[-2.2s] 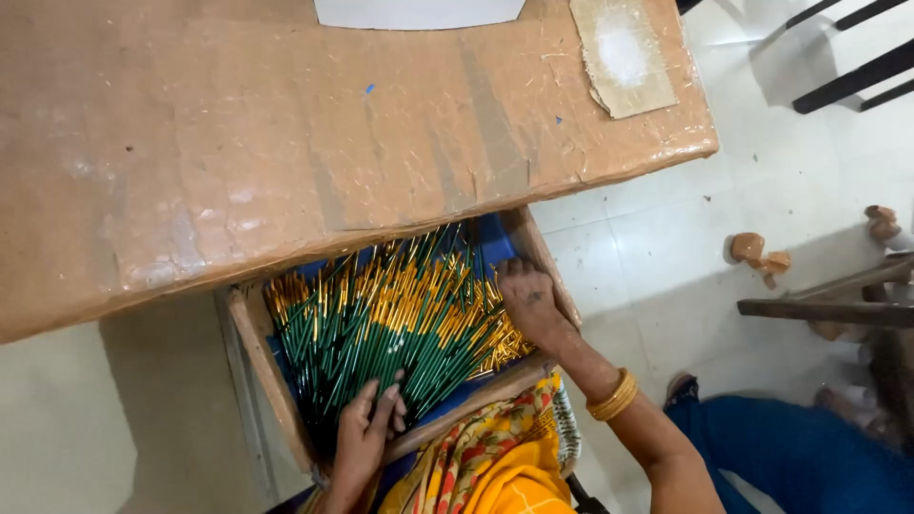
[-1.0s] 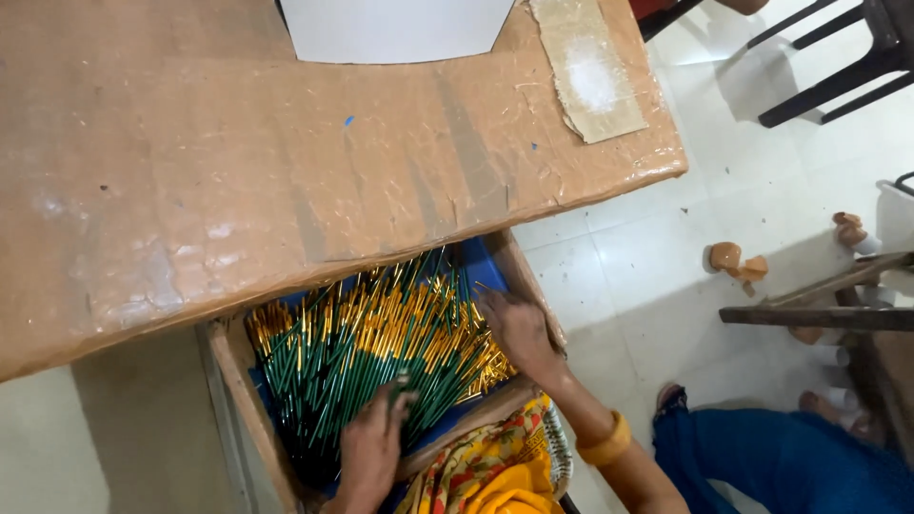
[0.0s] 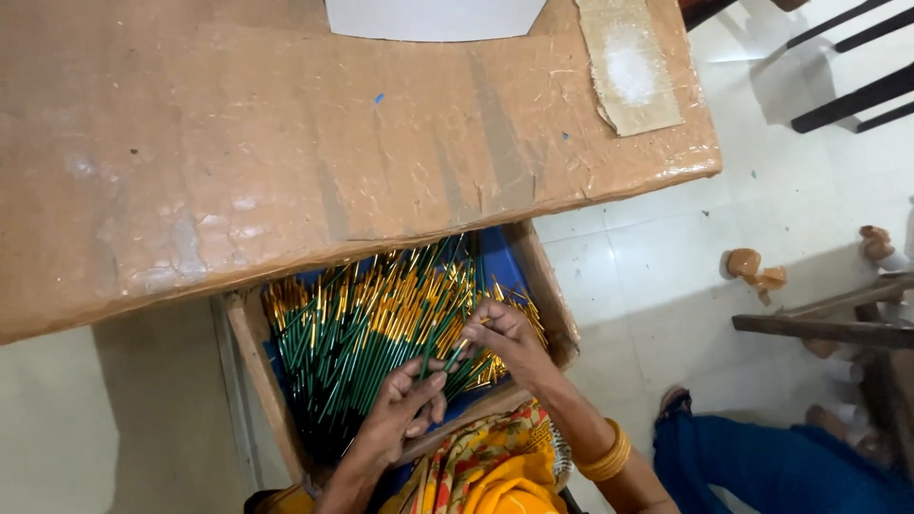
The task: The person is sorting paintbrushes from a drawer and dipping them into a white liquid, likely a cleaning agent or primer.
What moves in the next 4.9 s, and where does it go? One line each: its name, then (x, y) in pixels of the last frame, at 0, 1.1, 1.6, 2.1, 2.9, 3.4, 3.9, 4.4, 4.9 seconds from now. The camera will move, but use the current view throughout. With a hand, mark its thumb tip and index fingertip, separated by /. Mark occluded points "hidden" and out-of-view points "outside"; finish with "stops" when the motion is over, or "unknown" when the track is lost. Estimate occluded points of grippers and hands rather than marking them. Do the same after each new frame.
green paintbrush with gold ferrule: (426, 357) (470, 354) (465, 355) hidden hidden hidden hidden hidden hidden
left hand: (440, 377)/(451, 369) (452, 374)/(463, 363) (460, 369)/(466, 360) unknown
right hand: (471, 328)/(472, 334) (504, 309)/(501, 309) (491, 325)/(493, 329) (442, 118)/(464, 96) outside outside (236, 76)/(252, 35) outside outside

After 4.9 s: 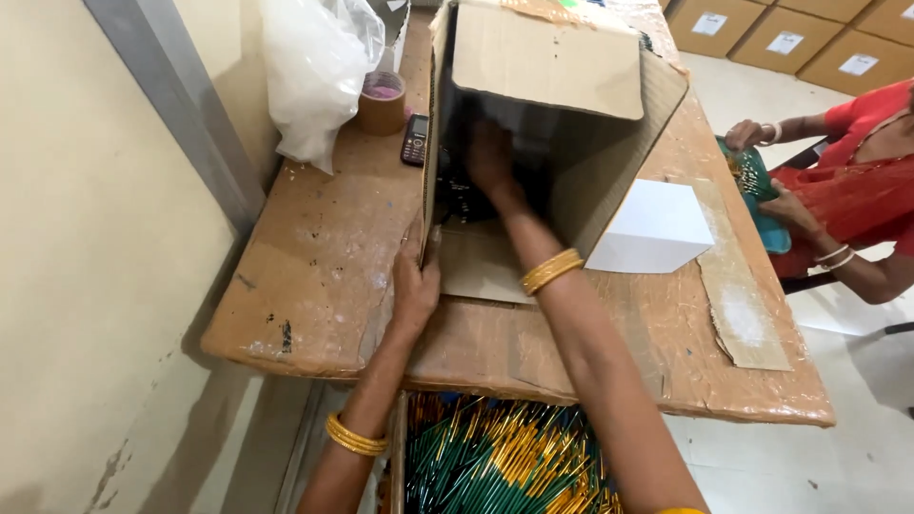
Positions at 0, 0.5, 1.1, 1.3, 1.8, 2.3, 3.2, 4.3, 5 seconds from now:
brown cardboard box: (536, 150) (534, 155) (541, 154) (532, 153) (541, 156) (539, 156) (530, 156) (539, 152) (542, 186)
bundle of green brush handles: (468, 183) (484, 201) (484, 201) (479, 198) (476, 196) (472, 193) (470, 190) (481, 196) (529, 288)
left hand: (434, 235)/(424, 210) (429, 239)/(422, 211) (431, 238)/(424, 212) (430, 233)/(426, 213) (433, 237)/(428, 219) (430, 237)/(426, 216) (430, 233)/(428, 216) (427, 231)/(412, 212) (427, 250)/(374, 221)
right hand: (468, 137)/(474, 127) (458, 185)/(454, 150) (514, 219)/(506, 200) (521, 196)/(510, 176) (509, 182)/(497, 165) (504, 217)/(488, 168) (491, 208)/(493, 177) (479, 210)/(473, 196) (506, 290)/(507, 256)

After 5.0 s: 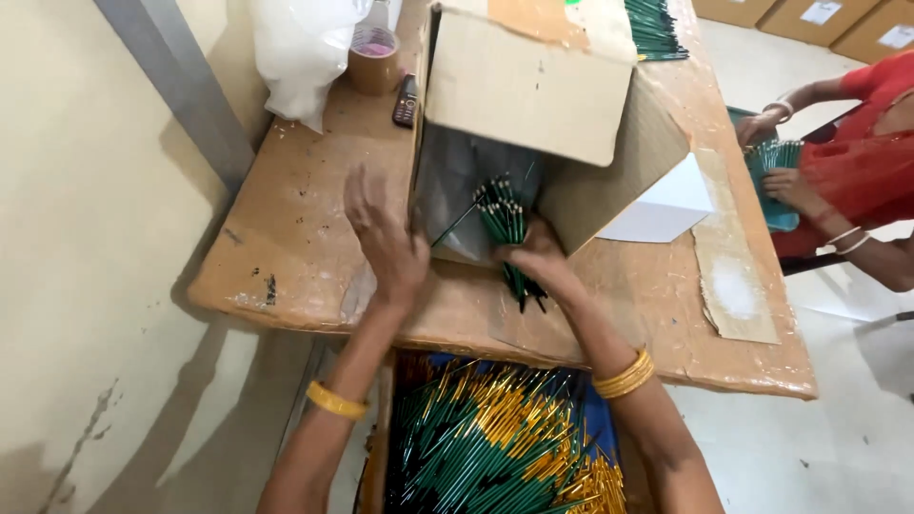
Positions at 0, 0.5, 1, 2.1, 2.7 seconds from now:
brown cardboard box: (531, 136) (552, 148) stops
bundle of green brush handles: (510, 236) (527, 257) (599, 306) (644, 314) (653, 304)
white liner sheet: (468, 186) (468, 186) (468, 186) (477, 207) (257, 156)
single green brush handle: (454, 226) (472, 276) (491, 331) hidden hidden
left hand: (417, 205)/(362, 171) (457, 289)/(473, 246) (481, 344)/(486, 319) (494, 257)/(467, 217) (253, 212)/(209, 164)
right hand: (498, 251)/(501, 218) (517, 283)/(516, 246) (589, 327)/(601, 292) (605, 324)/(612, 312) (613, 315)/(618, 303)

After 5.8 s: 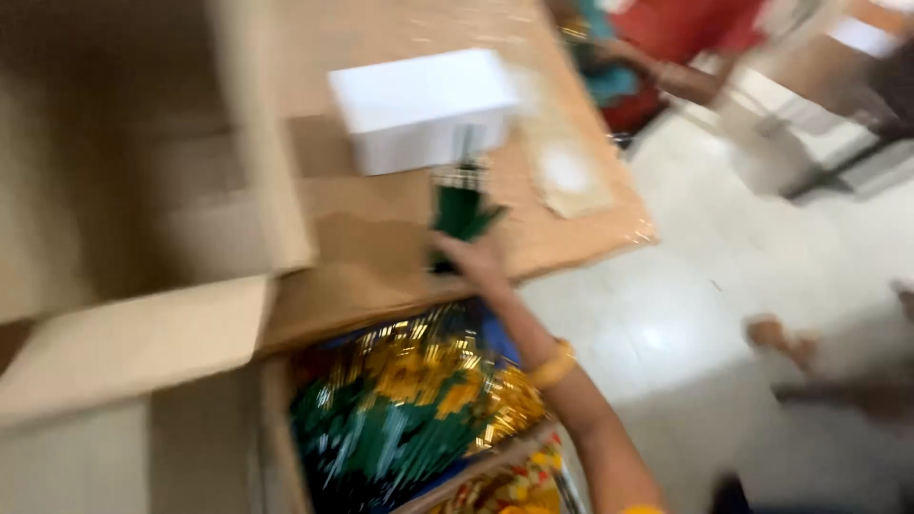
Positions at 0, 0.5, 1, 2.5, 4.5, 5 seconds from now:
bundle of green brush handles: (458, 214) (491, 220) (524, 225) (429, 433) hidden hidden
single green brush handle: hidden hidden hidden hidden (669, 405) (739, 427)
right hand: (435, 240)/(447, 247) (376, 228)/(388, 230) (502, 261)/(504, 265) (447, 426)/(441, 414) (703, 391)/(694, 389) (749, 412)/(739, 410)

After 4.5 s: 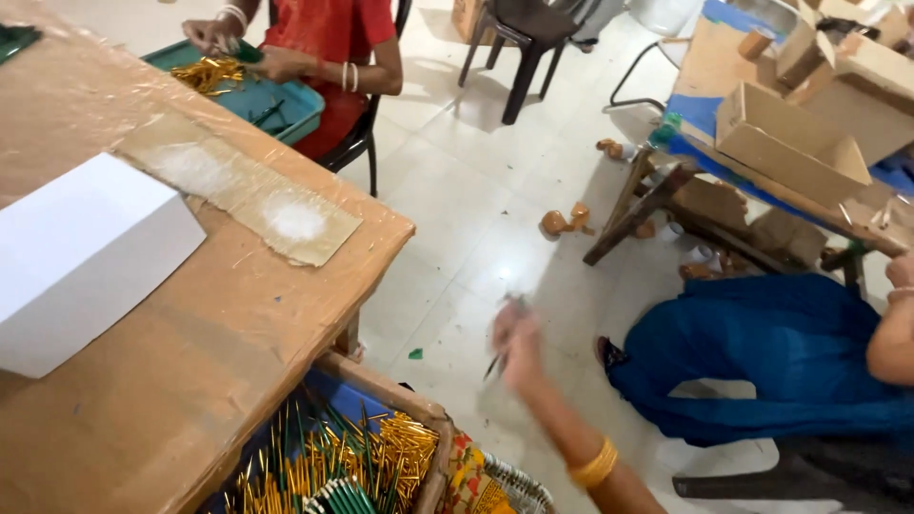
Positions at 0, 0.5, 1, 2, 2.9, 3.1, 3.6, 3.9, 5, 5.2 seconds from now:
bundle of green brush handles: hidden hidden (361, 500) outside outside outside outside outside outside outside
single green brush handle: (503, 343) (556, 312) hidden hidden hidden hidden hidden hidden hidden hidden
right hand: (515, 314)/(509, 317) (554, 297)/(548, 300) (375, 500)/(375, 486) (361, 459)/(367, 475) outside outside outside outside outside outside

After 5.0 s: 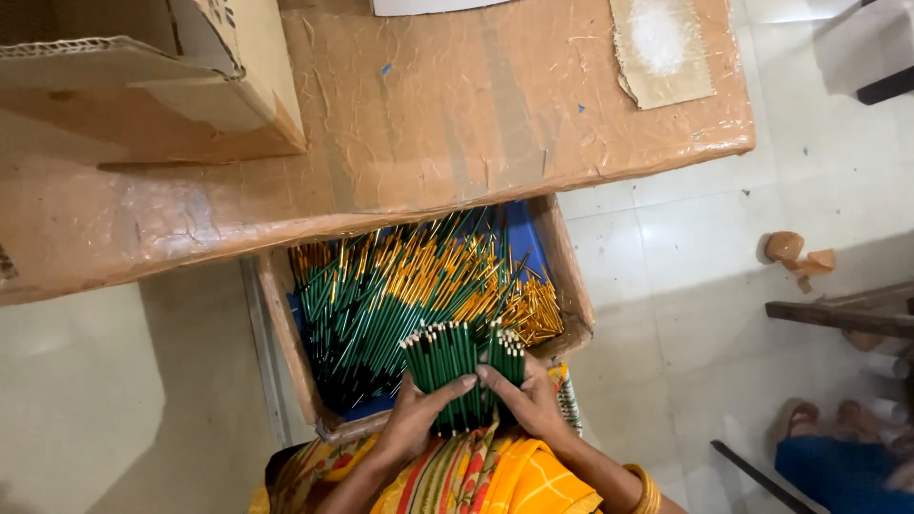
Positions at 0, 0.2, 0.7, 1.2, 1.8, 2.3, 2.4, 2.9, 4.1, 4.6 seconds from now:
left hand: (469, 382)/(453, 360) (468, 380)/(456, 361) (472, 380)/(468, 361) (465, 381)/(468, 367) (464, 366)/(457, 353) (475, 395)/(476, 365) (473, 400)/(474, 374) (463, 403)/(463, 381) (456, 390)/(465, 354) (467, 389)/(469, 356)
right hand: (484, 373)/(483, 367) (488, 377)/(489, 369) (484, 370)/(492, 358) (501, 359)/(496, 352) (482, 403)/(476, 374) (483, 368)/(484, 357) (474, 376)/(479, 361) (471, 386)/(474, 373) (476, 399)/(477, 370) (476, 370)/(475, 350)

